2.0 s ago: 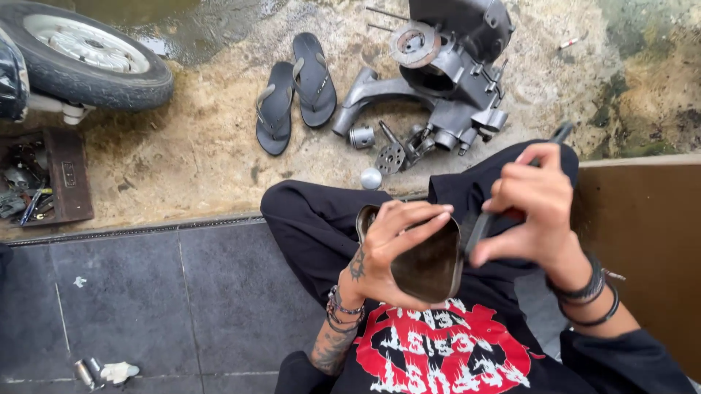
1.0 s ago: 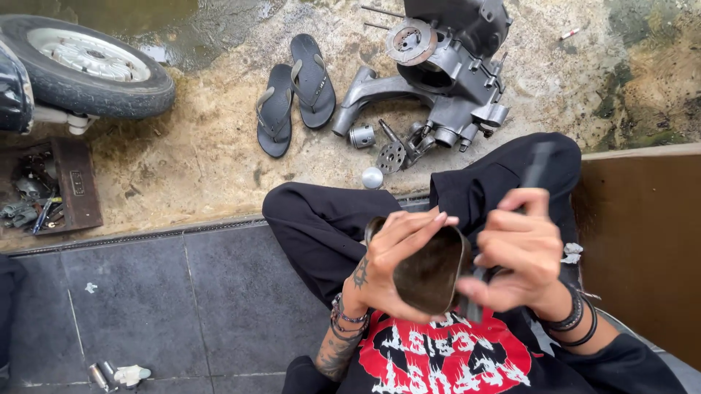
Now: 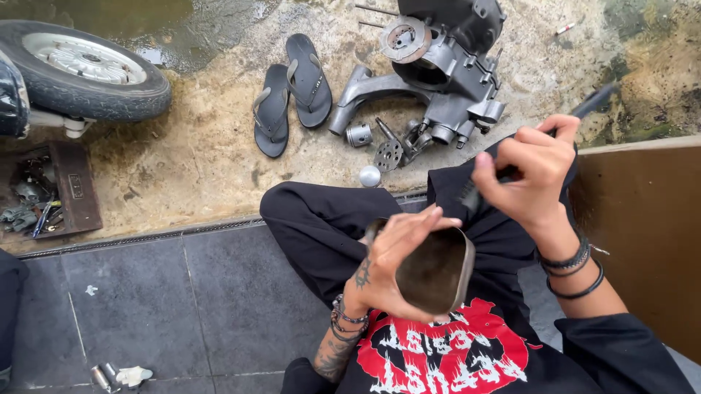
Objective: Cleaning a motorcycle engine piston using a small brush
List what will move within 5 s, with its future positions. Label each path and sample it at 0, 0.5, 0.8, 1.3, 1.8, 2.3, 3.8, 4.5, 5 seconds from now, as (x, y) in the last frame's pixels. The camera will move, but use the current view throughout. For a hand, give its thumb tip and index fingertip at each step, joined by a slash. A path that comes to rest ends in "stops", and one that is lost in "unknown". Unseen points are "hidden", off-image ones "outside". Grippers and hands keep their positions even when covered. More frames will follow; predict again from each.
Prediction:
metal engine cover: (429, 268) (415, 257) (414, 259) (404, 247) (413, 253) (403, 256) (404, 255) (405, 248) (402, 235)
small black brush: (528, 155) (500, 247) (485, 267) (448, 303) (492, 255) (475, 266) (499, 236) (494, 243) (485, 240)
left hand: (449, 322)/(436, 209) (444, 307)/(427, 217) (447, 306)/(424, 212) (438, 260)/(396, 190) (433, 303)/(417, 199) (421, 306)/(402, 194) (428, 302)/(389, 191) (428, 294)/(393, 184) (430, 274)/(371, 176)
right hand: (484, 160)/(510, 188) (486, 260)/(506, 224) (472, 267)/(480, 242) (441, 296)/(425, 285) (479, 260)/(478, 247) (453, 261)/(463, 276) (475, 248)/(476, 242) (458, 248)/(460, 247) (453, 242)/(454, 236)

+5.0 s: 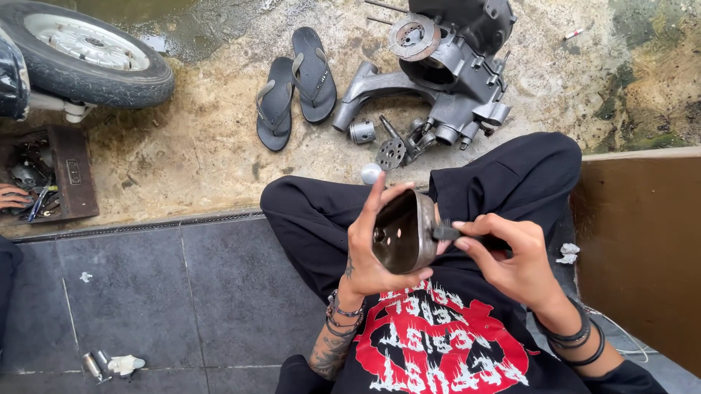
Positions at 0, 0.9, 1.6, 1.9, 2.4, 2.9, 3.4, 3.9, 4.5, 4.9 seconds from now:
metal engine cover: (405, 231) (395, 231) (397, 237) (399, 245) (397, 240) (391, 239) (390, 251) (402, 260) (393, 254) (402, 270)
small black brush: (487, 239) (489, 243) (484, 251) (496, 222) (479, 245) (497, 198) (503, 201) (484, 252) (500, 257) (513, 246)
left hand: (432, 270)/(376, 170) (425, 275)/(344, 169) (416, 285)/(339, 172) (438, 293)/(342, 200) (416, 287)/(359, 171) (384, 291)/(374, 178) (377, 308)/(393, 218) (412, 318)/(407, 219) (421, 310)/(393, 206) (414, 332)/(376, 205)
right hand: (455, 239)/(457, 234) (454, 240)/(454, 236) (463, 250)/(455, 244) (473, 219)/(475, 210) (449, 245)/(450, 239) (473, 198)/(472, 188) (494, 208)/(482, 188) (471, 271)/(481, 249) (468, 264)/(472, 247) (492, 253)/(497, 236)

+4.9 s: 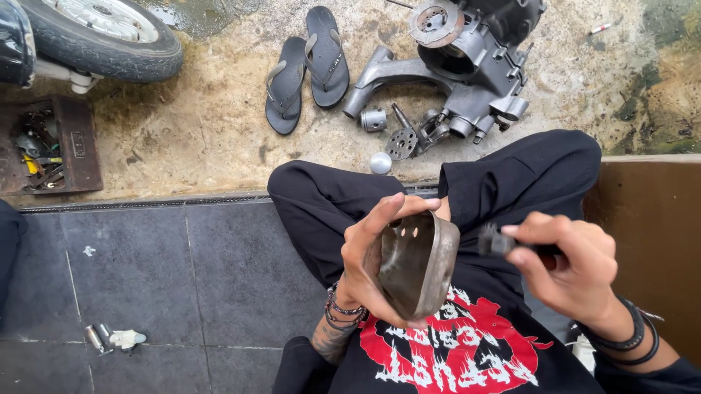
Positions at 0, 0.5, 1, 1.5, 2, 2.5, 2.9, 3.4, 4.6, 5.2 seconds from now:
metal engine cover: (417, 264) (417, 258) (415, 248) (413, 243) (425, 254) (435, 247) (432, 246) (410, 232) (373, 214) (385, 179)
small black brush: (531, 246) (528, 270) (515, 256) (513, 243) (503, 261) (515, 219) (497, 274) (472, 235) (436, 232) (470, 194)
left hand: (426, 327)/(396, 195) (439, 320)/(404, 201) (445, 296)/(422, 210) (439, 288)/(425, 213) (446, 300)/(441, 226) (447, 305)/(442, 217) (432, 305)/(432, 212) (402, 288)/(406, 188) (363, 191)/(364, 141) (336, 147)/(384, 121)
right hand: (508, 252)/(514, 234) (484, 285)/(494, 274) (477, 256)/(484, 240) (467, 247)/(480, 240) (476, 267)/(496, 268) (493, 212)/(508, 206) (476, 275)/(477, 255) (449, 231)/(453, 226) (434, 227)/(429, 212) (470, 183)/(453, 167)

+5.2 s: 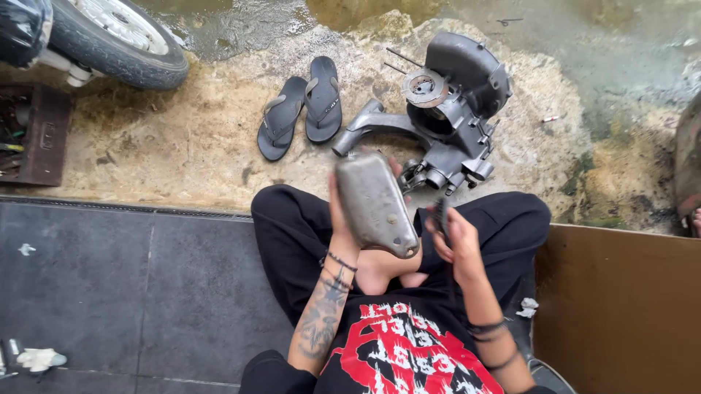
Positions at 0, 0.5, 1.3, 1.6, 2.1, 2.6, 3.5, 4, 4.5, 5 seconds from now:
metal engine cover: (376, 204) (383, 216) (404, 200) (406, 200) (396, 216) (403, 204) (406, 195) stops
small black brush: (445, 232) (411, 211) (426, 217) (427, 211) (417, 205) (429, 190) (418, 193) (453, 238) (461, 239) (466, 235)
silver piston: (360, 198) (360, 198) hidden hidden (348, 175) (373, 196) (383, 206) (398, 236) stops
left hand: (331, 172)/(377, 156) (353, 186)/(371, 200) (366, 188)/(362, 182) (375, 197)/(364, 193) (343, 166)/(336, 166) (361, 179)/(362, 191) (379, 190)/(380, 190) (389, 217)/(401, 206) (392, 230)/(401, 205) (394, 227)/(402, 205)
right hand: (446, 221)/(432, 206) (391, 208)/(398, 210) (408, 208)/(416, 210) (409, 206)/(416, 209) (393, 213)/(406, 212) (415, 183)/(428, 194) (419, 200)/(409, 191) (414, 251)/(428, 240) (414, 270)/(436, 245) (409, 267)/(437, 243)

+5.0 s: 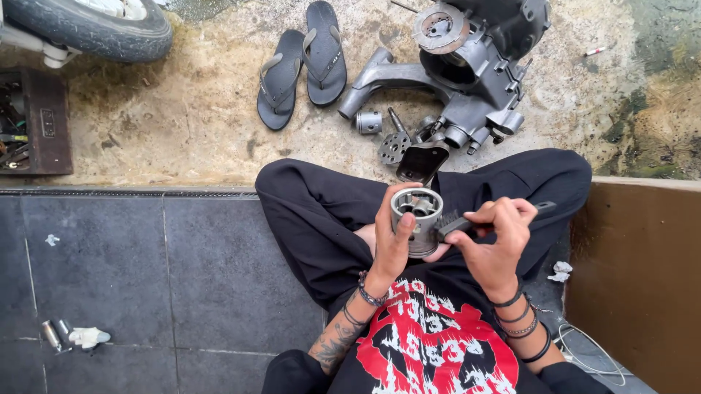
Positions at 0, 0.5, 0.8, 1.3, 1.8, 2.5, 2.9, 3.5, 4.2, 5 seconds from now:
small black brush: (493, 218) (481, 231) (471, 232) (513, 227) (493, 275) (490, 248) (498, 251) (466, 251) (483, 247) (479, 243)
silver piston: (417, 220) (414, 221) (401, 220) (422, 239) (435, 248) (417, 234) (419, 248) (424, 245) (418, 239) (418, 238)
left hand: (408, 216)/(417, 185) (418, 219)/(416, 186) (394, 219)/(400, 185) (403, 223)/(421, 216) (419, 245)/(436, 220) (419, 246)/(409, 198) (418, 252)/(426, 214) (389, 238)/(427, 217) (401, 229)/(421, 206) (396, 229)/(419, 206)
right hand: (427, 257)/(458, 228) (421, 265)/(452, 235) (413, 263)/(440, 240) (453, 264)/(480, 232) (438, 320)/(461, 275) (427, 275)/(459, 246) (436, 283)/(468, 249) (454, 261)/(447, 255) (429, 287)/(455, 254) (432, 290)/(454, 259)

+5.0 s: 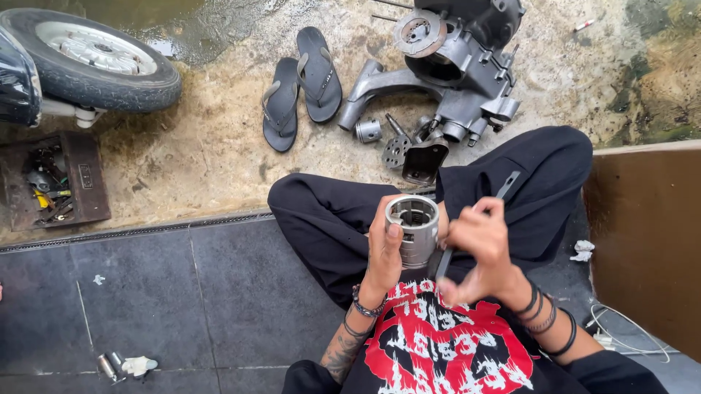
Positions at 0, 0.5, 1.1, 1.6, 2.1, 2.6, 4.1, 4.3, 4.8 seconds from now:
small black brush: (473, 228) (476, 220) (480, 209) (481, 208) (489, 199) (496, 197) (488, 246) (513, 238) (503, 230)
silver piston: (413, 230) (410, 231) (412, 234) (408, 229) (407, 220) (413, 229) (428, 226) (427, 225) (395, 230)
left hand: (388, 223)/(412, 200) (385, 223)/(413, 202) (383, 224)/(416, 210) (380, 227)/(408, 202) (408, 240)/(393, 192) (417, 248)/(403, 199) (436, 224)/(444, 211) (448, 236)/(438, 206) (407, 251)/(397, 201)
right hand: (434, 278)/(453, 246) (434, 272)/(452, 242) (437, 274)/(455, 242) (436, 274)/(454, 239) (432, 264)/(457, 233) (433, 270)/(458, 232) (455, 240)/(463, 239) (481, 232)/(492, 226) (509, 224)/(503, 215)

